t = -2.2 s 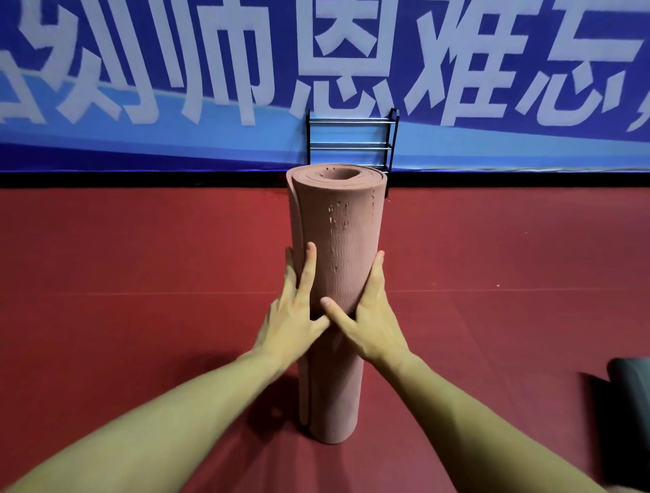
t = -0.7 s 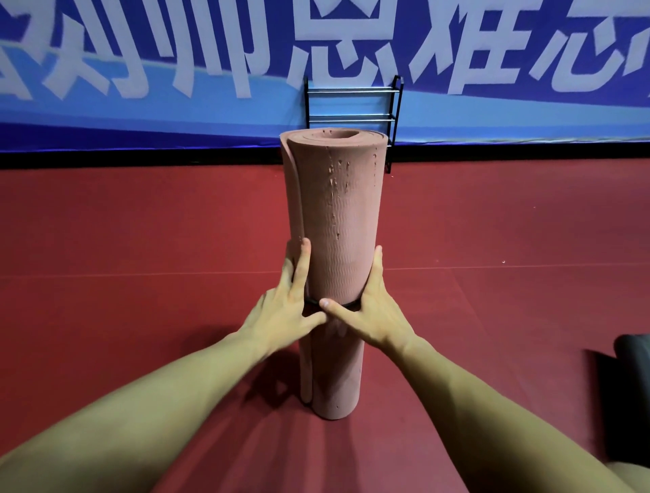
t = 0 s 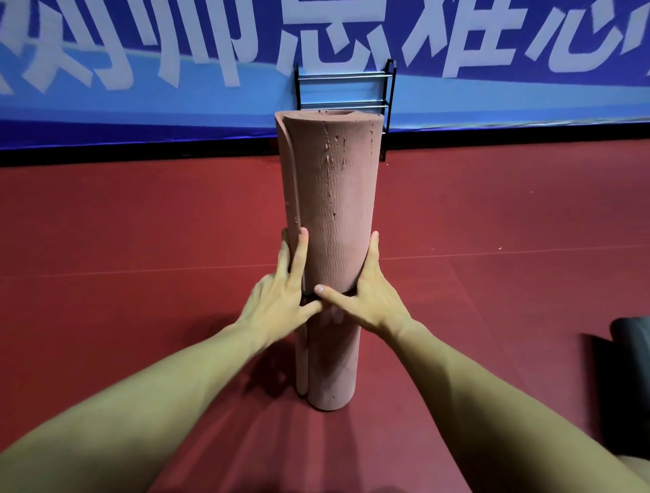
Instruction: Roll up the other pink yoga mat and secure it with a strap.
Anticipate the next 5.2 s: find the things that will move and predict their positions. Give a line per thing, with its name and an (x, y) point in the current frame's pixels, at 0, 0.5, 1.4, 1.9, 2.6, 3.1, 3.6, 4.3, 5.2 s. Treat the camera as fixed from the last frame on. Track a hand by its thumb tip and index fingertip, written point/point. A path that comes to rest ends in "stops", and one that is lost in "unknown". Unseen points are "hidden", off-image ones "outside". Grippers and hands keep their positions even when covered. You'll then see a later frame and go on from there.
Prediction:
worn pink yoga mat: (329, 276) (330, 273) (469, 306) (506, 322) (595, 305) (543, 376) (538, 386) (525, 389) (482, 370)
left hand: (326, 301)/(303, 228) (336, 293)/(292, 209) (485, 311)/(455, 206) (520, 317)/(479, 218) (621, 316)/(616, 210) (559, 384)/(534, 332) (543, 383)/(500, 350) (523, 360)/(490, 342) (477, 367)/(475, 341)
right hand: (317, 287)/(377, 228) (324, 278)/(375, 236) (471, 278)/(509, 255) (506, 294)/(560, 259) (601, 263)/outside (539, 341)/(557, 362) (549, 366)/(560, 370) (531, 361)/(556, 362) (488, 378)/(499, 362)

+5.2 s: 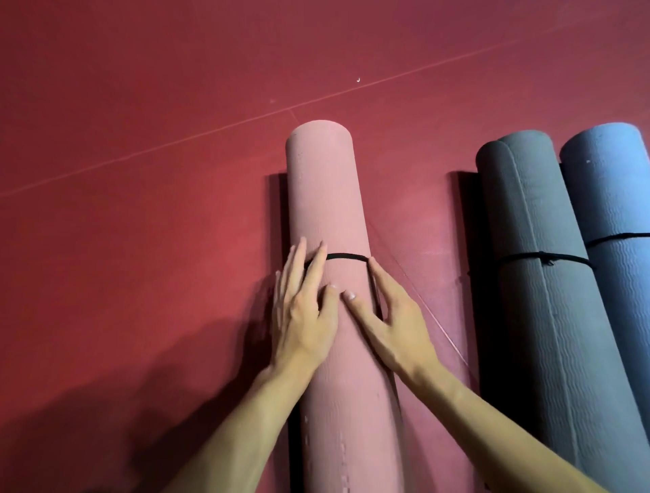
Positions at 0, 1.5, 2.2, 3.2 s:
worn pink yoga mat: (340, 283) (327, 291) (426, 267) (459, 269)
gray-green yoga mat: (551, 290) (551, 290) (551, 290) (560, 310)
left hand: (333, 283)/(326, 241) (298, 252)/(278, 238) (436, 257)/(400, 222) (521, 237)/(503, 190)
right hand: (348, 295)/(363, 259) (324, 262)/(354, 232) (451, 224)/(450, 223) (549, 219)/(587, 203)

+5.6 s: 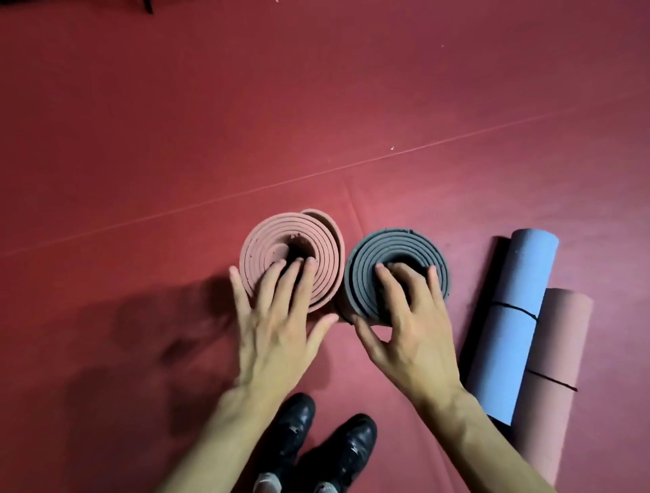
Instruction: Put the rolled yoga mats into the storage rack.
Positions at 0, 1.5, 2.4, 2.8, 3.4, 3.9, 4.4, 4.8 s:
worn pink yoga mat: (295, 266) outside outside outside outside outside outside outside
gray-green yoga mat: (394, 280) outside outside outside outside outside outside outside
left hand: (327, 312)/(302, 263) outside outside outside outside outside outside outside
right hand: (356, 313)/(385, 265) outside outside outside outside outside outside outside

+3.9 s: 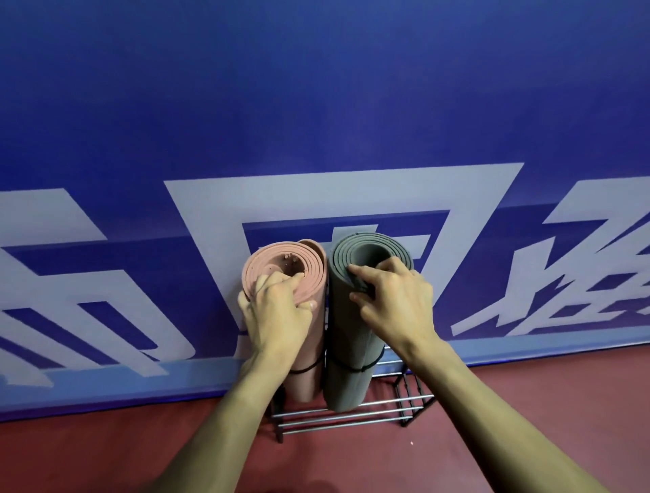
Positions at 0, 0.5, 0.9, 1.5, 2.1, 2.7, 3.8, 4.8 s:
worn pink yoga mat: (295, 325) (280, 329) (290, 329) (287, 336) (285, 335) (286, 352) (295, 367) (290, 370)
gray-green yoga mat: (359, 323) (347, 325) (353, 332) (347, 355) (349, 360) (351, 371) (356, 378) (330, 372)
left hand: (309, 298)/(296, 268) (295, 318)/(283, 291) (306, 323)/(295, 297) (301, 341)/(291, 319) (302, 350)/(293, 330) (307, 368)/(296, 350) (315, 391)/(306, 366) (322, 409)/(312, 382)
right hand: (353, 288)/(348, 259) (334, 300)/(329, 273) (343, 316)/(339, 288) (334, 341)/(332, 322) (331, 348)/(331, 333) (326, 362)/(325, 354) (336, 392)/(331, 365) (343, 389)/(350, 366)

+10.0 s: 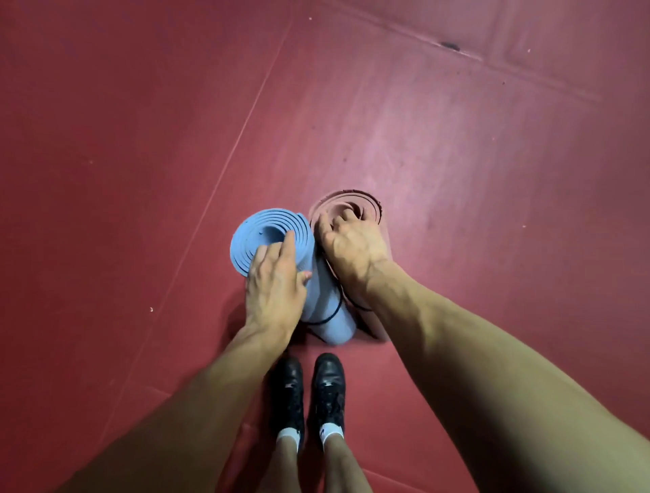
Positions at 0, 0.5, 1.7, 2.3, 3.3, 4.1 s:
light blue yoga mat: (300, 280) (252, 230) outside hidden hidden hidden
dusty pink yoga mat: (357, 259) (338, 236) outside hidden hidden hidden
left hand: (305, 276)/(287, 235) (237, 261)/(253, 225) outside unknown
right hand: (339, 237)/(332, 207) (319, 262)/(330, 237) outside unknown

